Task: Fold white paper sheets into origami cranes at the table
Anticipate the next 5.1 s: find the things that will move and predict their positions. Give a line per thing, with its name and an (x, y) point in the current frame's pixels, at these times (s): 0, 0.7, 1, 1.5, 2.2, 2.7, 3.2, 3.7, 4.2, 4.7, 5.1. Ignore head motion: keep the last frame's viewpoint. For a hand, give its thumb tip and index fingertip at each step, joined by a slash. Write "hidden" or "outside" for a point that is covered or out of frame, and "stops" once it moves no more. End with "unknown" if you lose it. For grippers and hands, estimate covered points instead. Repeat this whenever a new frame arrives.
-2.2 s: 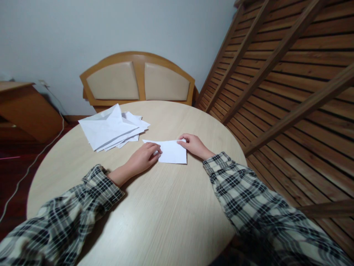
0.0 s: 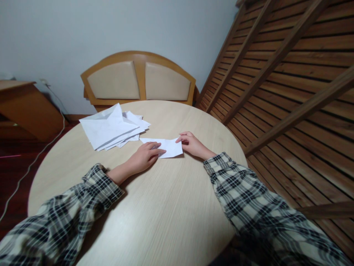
left hand: (157, 155)/(165, 152) (158, 156)/(163, 152) (160, 157)/(163, 152) (161, 154)/(163, 147) (163, 158)/(165, 149) stops
right hand: (179, 146)/(176, 144) (175, 146)/(175, 146) (176, 145)/(178, 146) (178, 145)/(178, 144) (179, 145)/(178, 144) (179, 145)/(177, 145) (176, 146)/(176, 144) (169, 152)/(175, 143) (171, 150)/(176, 142) (177, 145)/(180, 141) (184, 142)/(179, 141)

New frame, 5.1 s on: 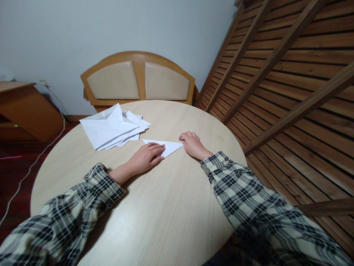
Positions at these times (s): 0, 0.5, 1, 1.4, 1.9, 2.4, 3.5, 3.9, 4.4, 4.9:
white folded origami paper: (165, 147) (166, 147) (168, 148) (167, 145) (162, 136) (154, 133) (157, 141) (160, 144) (163, 145) (168, 149)
left hand: (164, 157)/(167, 150) (163, 158)/(165, 151) (162, 157)/(166, 152) (161, 153)/(159, 151) (158, 150)/(154, 150) (159, 145)/(152, 142) (158, 143)/(155, 141) (161, 146)/(160, 137) (163, 151)/(163, 141) (165, 155)/(164, 152)
right hand: (184, 141)/(179, 140) (180, 141)/(178, 144) (174, 143)/(183, 148) (174, 143)/(179, 144) (174, 143)/(169, 137) (172, 146)/(163, 142) (164, 153)/(161, 147) (165, 148)/(166, 144) (169, 147)/(169, 126) (173, 144)/(168, 137)

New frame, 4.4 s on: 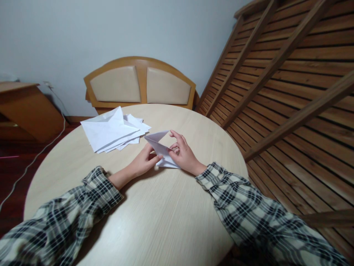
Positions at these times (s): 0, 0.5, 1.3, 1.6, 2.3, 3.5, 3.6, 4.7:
white folded origami paper: (163, 149) (168, 153) (171, 150) (172, 152) (171, 153) (168, 162) (168, 162) (159, 159)
left hand: (163, 156)/(163, 145) (165, 160)/(164, 156) (159, 147)/(160, 151) (158, 147)/(159, 151) (159, 145)/(159, 153) (161, 149)/(158, 154) (160, 148)/(158, 154) (158, 147)/(155, 147)
right hand: (169, 151)/(170, 130) (173, 148)/(169, 141) (171, 148)/(175, 139) (169, 151)/(171, 139) (167, 151)/(168, 146) (169, 151)/(164, 152) stops

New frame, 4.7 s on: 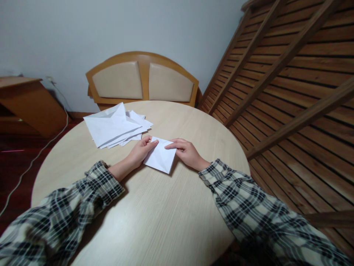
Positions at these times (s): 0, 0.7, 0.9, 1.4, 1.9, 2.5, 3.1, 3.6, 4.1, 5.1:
white folded origami paper: (160, 155) (160, 157) (160, 157) (164, 150) (167, 145) (167, 143) (164, 141) (161, 142) (160, 143) (164, 147)
left hand: (160, 143)/(156, 144) (159, 143)/(156, 144) (160, 144)/(157, 144) (160, 143)/(157, 144) (157, 140)/(155, 145) (155, 139)/(154, 143) (151, 135)/(148, 141) (161, 144)/(160, 145) (161, 147)/(160, 140) (158, 151)/(163, 145)
right hand: (175, 149)/(164, 148) (171, 145)/(164, 151) (170, 145)/(163, 153) (175, 139)/(168, 147) (178, 136)/(171, 143) (179, 134)/(173, 141) (181, 132)/(174, 139) (179, 134)/(172, 140) (176, 138)/(171, 135) (174, 144)/(171, 140)

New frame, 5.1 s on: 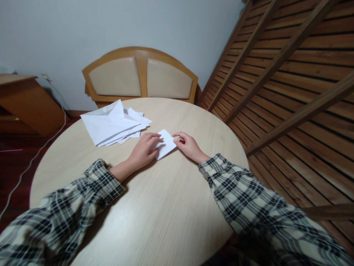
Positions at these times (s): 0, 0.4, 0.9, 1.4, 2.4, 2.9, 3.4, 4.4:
white folded origami paper: (163, 144) (165, 145) (165, 145) (165, 145) (165, 147) (168, 150) stops
left hand: (158, 148)/(163, 142) (161, 153)/(166, 149) (162, 153)/(166, 149) (161, 153)/(166, 149) (162, 153)/(165, 149) (164, 157)/(169, 154) (164, 157)/(166, 156) (166, 157)/(172, 154)
right hand: (173, 141)/(171, 137) (176, 138)/(173, 138) (176, 141)/(172, 141) (175, 141)/(171, 141) (175, 144)/(172, 143) (174, 145)/(173, 143) (173, 148)/(174, 148) (172, 150)/(172, 148)

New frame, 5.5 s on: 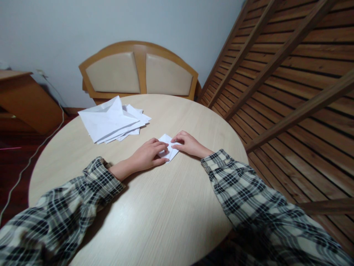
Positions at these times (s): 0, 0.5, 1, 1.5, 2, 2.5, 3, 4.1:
left hand: (169, 160)/(168, 155) (161, 149)/(162, 144) (148, 140)/(151, 136) (149, 141)/(156, 140) (153, 143)/(158, 143) (160, 144)/(159, 146) (159, 144)/(160, 140) (163, 153)/(162, 150)

